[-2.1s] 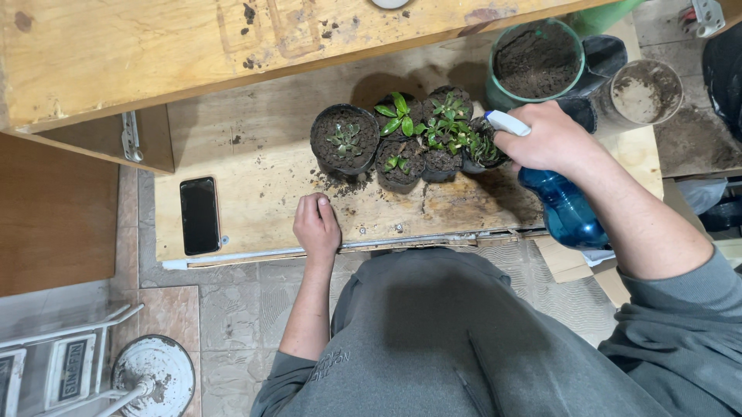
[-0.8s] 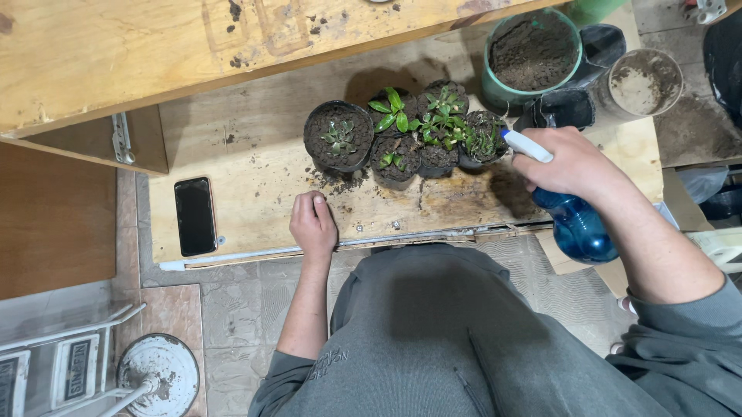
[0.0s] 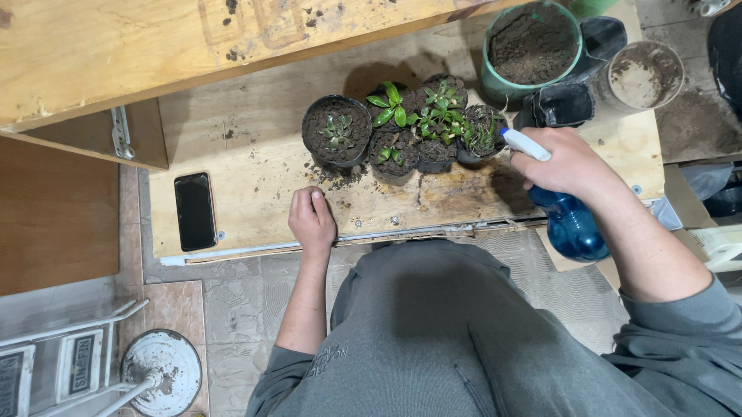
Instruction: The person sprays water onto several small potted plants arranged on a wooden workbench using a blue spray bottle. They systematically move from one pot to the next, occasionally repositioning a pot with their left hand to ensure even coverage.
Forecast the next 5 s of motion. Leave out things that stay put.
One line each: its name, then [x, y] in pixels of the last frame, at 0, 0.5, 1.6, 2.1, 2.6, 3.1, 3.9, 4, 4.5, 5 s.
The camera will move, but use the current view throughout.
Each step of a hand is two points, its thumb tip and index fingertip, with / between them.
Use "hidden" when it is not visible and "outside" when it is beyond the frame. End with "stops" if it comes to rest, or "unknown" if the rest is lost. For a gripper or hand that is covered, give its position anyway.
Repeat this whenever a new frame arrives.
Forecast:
blue spray bottle: [561, 207] [571, 209] [527, 217] [505, 216] [482, 219] [475, 219] [470, 216] [471, 216] [469, 213] [480, 221]
right hand: [515, 159]/[516, 167] [517, 163]/[523, 175] [467, 171]/[478, 180] [447, 182]/[454, 186] [421, 181]/[430, 190] [415, 183]/[425, 190] [418, 175]/[424, 183] [417, 175]/[425, 186] [420, 172]/[424, 175] [424, 183]/[434, 189]

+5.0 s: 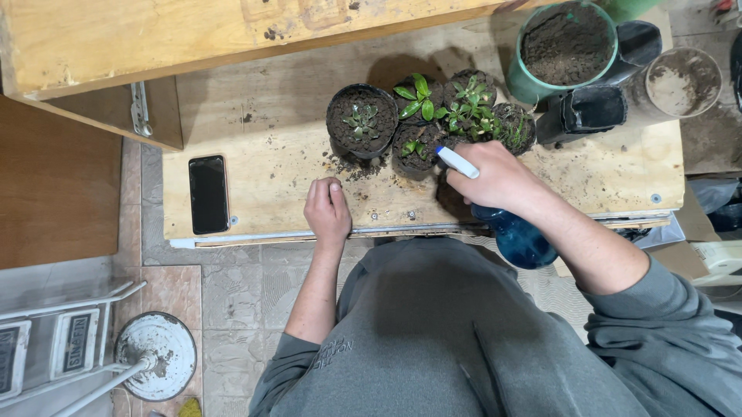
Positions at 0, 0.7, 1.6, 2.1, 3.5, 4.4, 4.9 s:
blue spray bottle: [504, 220] [462, 190] [463, 170] [468, 172] [463, 174] [473, 185] [537, 190]
right hand: [450, 178]/[459, 185] [402, 151]/[408, 160] [393, 133]/[403, 141] [399, 128]/[409, 140] [393, 132]/[399, 138] [411, 133]/[415, 143] [533, 157]/[515, 148]

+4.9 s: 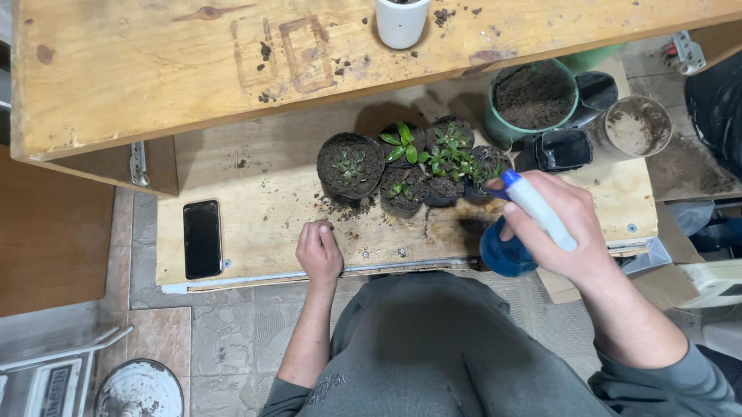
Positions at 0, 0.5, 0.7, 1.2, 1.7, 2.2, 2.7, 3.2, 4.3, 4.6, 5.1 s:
blue spray bottle: [516, 229] [549, 232] [551, 228] [551, 222] stops
left hand: [322, 225]/[331, 228] [319, 226]/[329, 226] [319, 224]/[330, 229] [320, 224]/[330, 229] [319, 224]/[330, 228] [321, 224]/[331, 227] [321, 224]/[331, 228] [322, 224]/[332, 229] [432, 131]/[428, 134] [441, 122]/[436, 125] [440, 116]/[442, 123]
right hand: [510, 200]/[492, 191] [571, 199]/[563, 185] [571, 195]/[563, 182] [569, 184]/[562, 172] [568, 187]/[562, 174] [575, 188]/[569, 176] [576, 191]/[570, 179] [576, 195]/[571, 181] stops

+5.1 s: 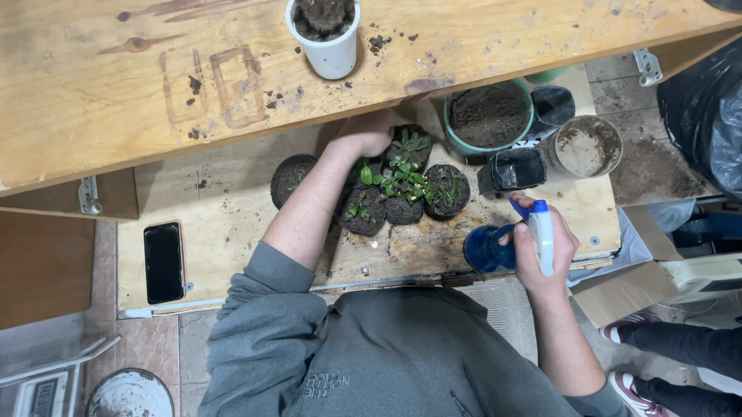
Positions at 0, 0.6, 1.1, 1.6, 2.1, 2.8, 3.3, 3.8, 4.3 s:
small round black pot with rosette succulent: [409, 146] [419, 126] [452, 133] [445, 208] [430, 249] [421, 244] stops
left hand: [400, 133]/[404, 139] [393, 118]/[394, 126] [421, 128]/[423, 140] [411, 197]/[410, 209] [402, 245]/[402, 254] [398, 244]/[397, 250] [395, 233]/[396, 235] [372, 162]/[380, 163] [384, 178]/[388, 173]

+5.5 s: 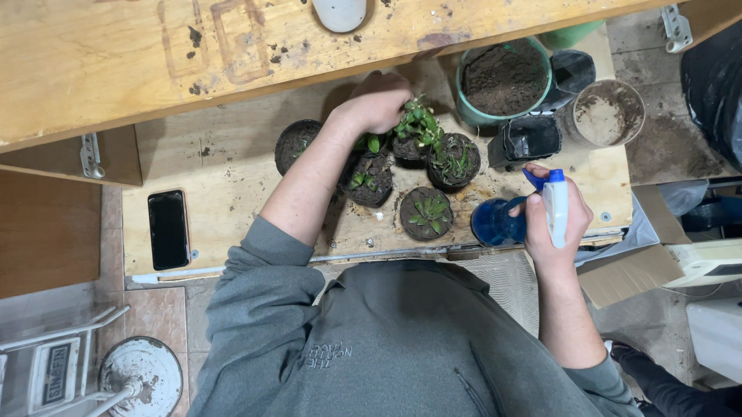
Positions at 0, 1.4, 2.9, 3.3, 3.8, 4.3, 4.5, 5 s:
small round black pot with rosette succulent: [425, 214] [425, 214] [423, 198] [418, 191] [420, 185] [420, 183] stops
left hand: [395, 118]/[407, 121] [403, 216]/[406, 240] [404, 210]/[410, 228] [402, 208]/[410, 227] [406, 203]/[415, 222] [408, 201]/[418, 223] [408, 201]/[420, 220] [402, 198]/[413, 217]

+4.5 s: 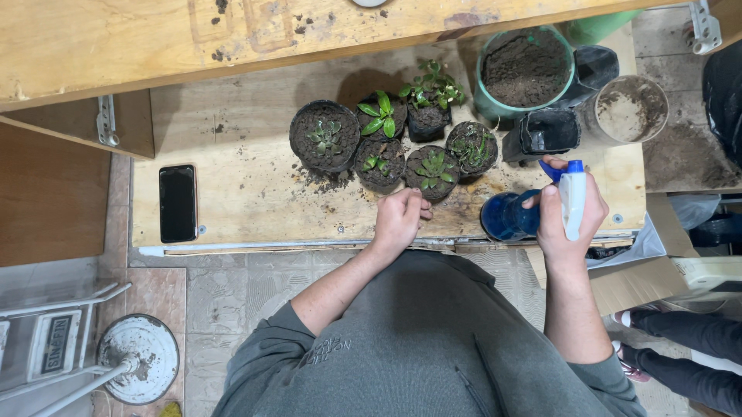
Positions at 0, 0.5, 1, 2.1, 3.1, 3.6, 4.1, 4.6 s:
blue spray bottle: [529, 212] [529, 212] [530, 211] [483, 256] [484, 256] [483, 251] [484, 254] [485, 247]
left hand: [419, 189]/[429, 210] [413, 186]/[422, 206] [417, 191]/[420, 203] [389, 207]/[377, 221] stops
right hand: [551, 184]/[551, 167] [554, 185]/[553, 168] [554, 178]/[553, 162] [447, 211]/[453, 220] [452, 210]/[462, 215] [455, 205]/[464, 210] [450, 208]/[462, 215] [455, 202]/[461, 207]

